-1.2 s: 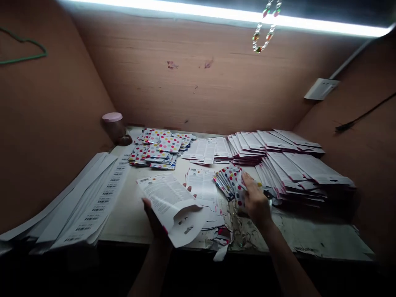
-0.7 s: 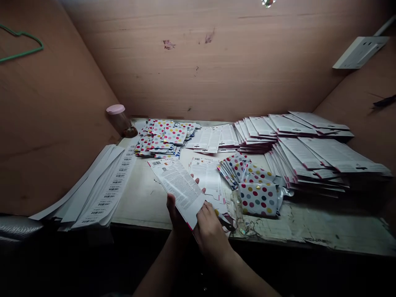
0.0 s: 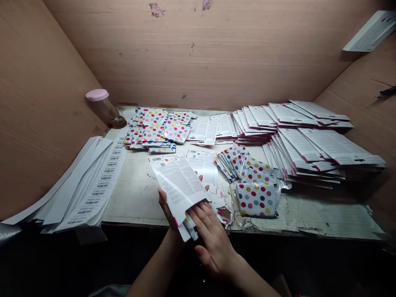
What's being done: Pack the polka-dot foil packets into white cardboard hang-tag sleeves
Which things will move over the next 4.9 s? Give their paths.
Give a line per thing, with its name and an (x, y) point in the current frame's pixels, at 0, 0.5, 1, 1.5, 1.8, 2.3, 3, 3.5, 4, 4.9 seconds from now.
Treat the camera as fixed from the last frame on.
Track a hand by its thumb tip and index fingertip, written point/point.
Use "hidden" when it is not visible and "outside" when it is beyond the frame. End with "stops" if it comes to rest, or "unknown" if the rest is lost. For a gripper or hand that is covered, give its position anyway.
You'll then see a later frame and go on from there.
white cardboard hang-tag sleeve: (180, 188) (199, 192) (202, 193) (201, 196) (202, 197) (202, 195) (204, 193) (204, 195) (219, 123) (220, 123)
white cardboard hang-tag sleeve: (205, 167) (205, 167) hidden hidden hidden hidden hidden hidden (200, 179) (171, 176)
left hand: (162, 190)/(194, 175) (188, 193)/(190, 182) (202, 237)/(204, 207) (202, 235)/(203, 206) (202, 235)/(203, 206) (199, 232)/(203, 217) (192, 217)/(191, 211) (193, 213)/(196, 224) (193, 186)/(176, 172) (183, 200)/(176, 193)
right hand: (194, 250)/(189, 210) (211, 240)/(199, 223) (216, 207)/(211, 205) (216, 205)/(213, 207) (215, 203)/(214, 206) (217, 250)/(213, 241) (209, 215)/(207, 216) (215, 217)/(209, 200) (219, 131)/(217, 121) (206, 190)/(201, 187)

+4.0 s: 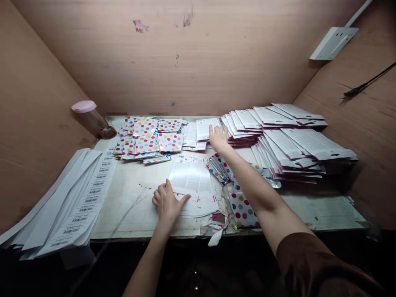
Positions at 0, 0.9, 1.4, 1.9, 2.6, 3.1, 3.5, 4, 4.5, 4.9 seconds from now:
white cardboard hang-tag sleeve: (192, 185) (163, 185) (172, 213) (173, 210) (178, 205) (199, 218) (203, 197) (199, 197) stops
polka-dot foil packet: (244, 210) (244, 210) (244, 210) (247, 211) (216, 225) hidden hidden hidden hidden hidden
left hand: (186, 193)/(169, 180) (176, 209)/(169, 202) unknown
right hand: (209, 136)/(205, 127) (197, 196)/(194, 194) (205, 206)/(201, 209) (252, 234)/(241, 202) (215, 234)/(206, 220) (202, 237)/(196, 231) (222, 213)/(218, 214) (215, 203)/(213, 204) (216, 204)/(215, 208) (218, 205)/(216, 206)

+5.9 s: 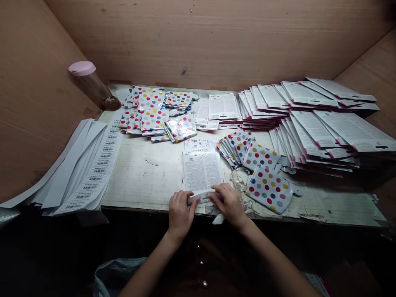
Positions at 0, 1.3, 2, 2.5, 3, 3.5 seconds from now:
white cardboard hang-tag sleeve: (203, 173) (223, 107) stops
white cardboard hang-tag sleeve: (199, 144) (196, 167) (176, 202) (193, 195) (209, 193) (196, 186)
polka-dot foil packet: (269, 190) (269, 190) (269, 190) (269, 190) (269, 190) (257, 202)
left hand: (196, 199)/(193, 195) (187, 160)/(178, 157) unknown
right hand: (212, 194)/(209, 193) (236, 208)/(231, 197) (223, 199)/(208, 194) (191, 225)/(185, 211) (214, 238)/(201, 220) (260, 216)/(256, 193)

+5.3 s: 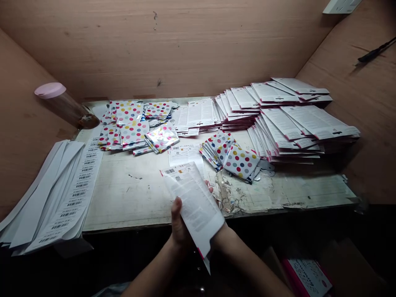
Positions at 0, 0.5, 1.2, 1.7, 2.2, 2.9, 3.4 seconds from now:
white cardboard hang-tag sleeve: (194, 206) (194, 196) (194, 195) (194, 196) (194, 197) (192, 188) (191, 188)
left hand: (176, 195)/(201, 183) (191, 200)/(188, 182) (203, 237)/(201, 212) (202, 237)/(200, 209) (202, 238)/(199, 212) (192, 221)/(196, 216) (189, 211)/(181, 218)
right hand: (186, 216)/(191, 212) (210, 197)/(206, 197) (214, 203)/(212, 205) (216, 212)/(216, 216) (212, 200)/(212, 204) (210, 213)/(205, 214) (202, 219)/(202, 201)

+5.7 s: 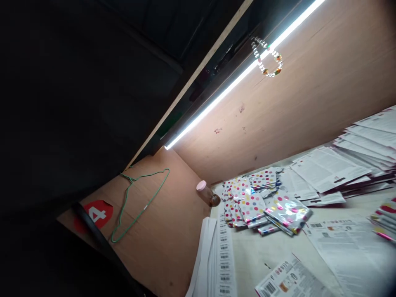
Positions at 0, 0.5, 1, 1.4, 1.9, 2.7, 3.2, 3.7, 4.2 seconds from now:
white cardboard hang-tag sleeve: hidden hidden (316, 296) (326, 294) outside outside outside outside outside

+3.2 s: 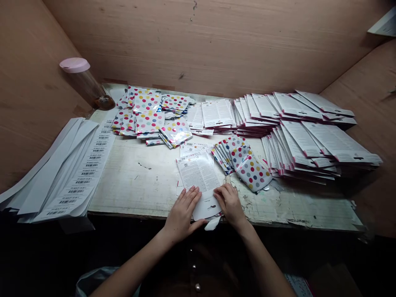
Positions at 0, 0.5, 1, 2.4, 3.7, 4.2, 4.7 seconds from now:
white cardboard hang-tag sleeve: (200, 183) (202, 184) (201, 182) (213, 112) stops
white cardboard hang-tag sleeve: (194, 148) (194, 148) (194, 148) (194, 148) (181, 179) (169, 180) (179, 185)
left hand: (206, 221)/(204, 192) (205, 221)/(204, 193) (199, 227)/(203, 208) (168, 197)/(170, 192) (184, 216)/(182, 201) (143, 186)/(186, 168) (157, 179)/(188, 166)
right hand: (217, 193)/(215, 194) (222, 215)/(219, 220) (208, 216)/(203, 203) (184, 140)/(185, 125) (202, 190)/(195, 187) (239, 191)/(242, 177) (255, 195)/(251, 176)

